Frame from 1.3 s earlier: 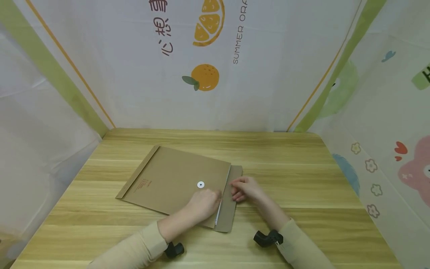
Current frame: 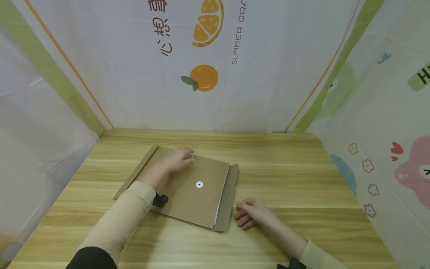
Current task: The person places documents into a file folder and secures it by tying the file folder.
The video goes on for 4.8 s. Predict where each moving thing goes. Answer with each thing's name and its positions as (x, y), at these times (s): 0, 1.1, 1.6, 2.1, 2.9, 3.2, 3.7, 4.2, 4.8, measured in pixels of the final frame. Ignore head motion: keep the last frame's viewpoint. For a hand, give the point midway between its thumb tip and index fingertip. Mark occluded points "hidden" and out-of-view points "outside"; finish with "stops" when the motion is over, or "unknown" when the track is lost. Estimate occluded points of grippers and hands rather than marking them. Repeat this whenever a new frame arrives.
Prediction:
brown string-tie file folder: (180, 186) (180, 187) (179, 187) (178, 187) (192, 173) (201, 165) (215, 160) (224, 169) (225, 172)
left hand: (191, 156) (185, 160) (185, 159) (183, 155) (179, 144) (181, 141) (190, 142) (191, 140) (188, 122)
right hand: (233, 207) (228, 199) (228, 194) (233, 191) (253, 169) (255, 160) (245, 155) (251, 151) (252, 149)

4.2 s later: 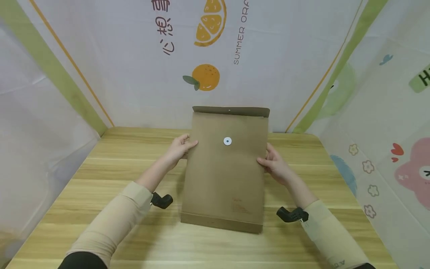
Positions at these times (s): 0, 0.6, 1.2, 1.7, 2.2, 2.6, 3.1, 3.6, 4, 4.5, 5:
brown string-tie file folder: (226, 168) (226, 172) (226, 174) (225, 178) (225, 176) (225, 175) (226, 174) (226, 174) (225, 172) stops
left hand: (193, 140) (190, 121) (191, 129) (195, 126) (193, 128) (192, 125) (194, 123) (197, 124) (196, 123) stops
right hand: (253, 150) (253, 149) (258, 127) (254, 128) (254, 124) (242, 125) (219, 129) (218, 128) (219, 129) (217, 164) (219, 200)

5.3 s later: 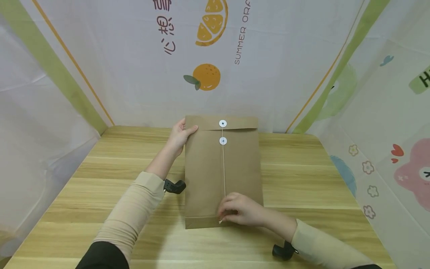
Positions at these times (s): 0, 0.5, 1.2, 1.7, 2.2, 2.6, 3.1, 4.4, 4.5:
brown string-tie file folder: (223, 170) (223, 169) (220, 167) (231, 166) (233, 184) (229, 186) stops
left hand: (193, 123) (191, 122) (186, 121) (180, 141) (183, 174) (181, 183) (180, 193) (183, 184) (184, 184)
right hand: (218, 219) (228, 191) (254, 193) (275, 170) (271, 160) (269, 156) (264, 171) (261, 185) (261, 185)

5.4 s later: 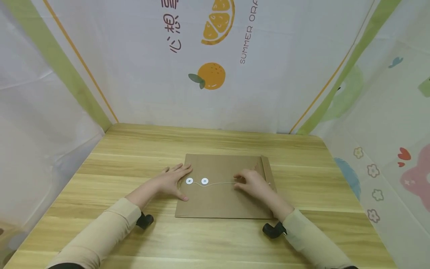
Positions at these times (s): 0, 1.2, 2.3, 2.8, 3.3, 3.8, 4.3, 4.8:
right hand: (231, 182) (235, 192) (233, 171) (216, 157) (199, 154) (189, 157) (189, 158) (199, 155)

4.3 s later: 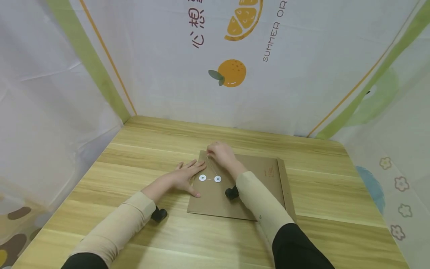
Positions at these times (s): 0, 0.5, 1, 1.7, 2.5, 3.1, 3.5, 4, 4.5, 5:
left hand: (200, 180) (200, 180) (200, 180) (201, 172) (203, 167) (201, 166) (197, 169) (194, 170) (190, 170) (188, 177)
right hand: (204, 155) (214, 152) (216, 159) (213, 162) unknown

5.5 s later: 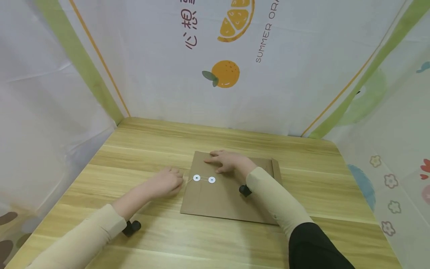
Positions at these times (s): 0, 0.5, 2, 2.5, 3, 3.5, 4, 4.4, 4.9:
left hand: (176, 188) (184, 197) (214, 211) (211, 212) (191, 189) (191, 180) stops

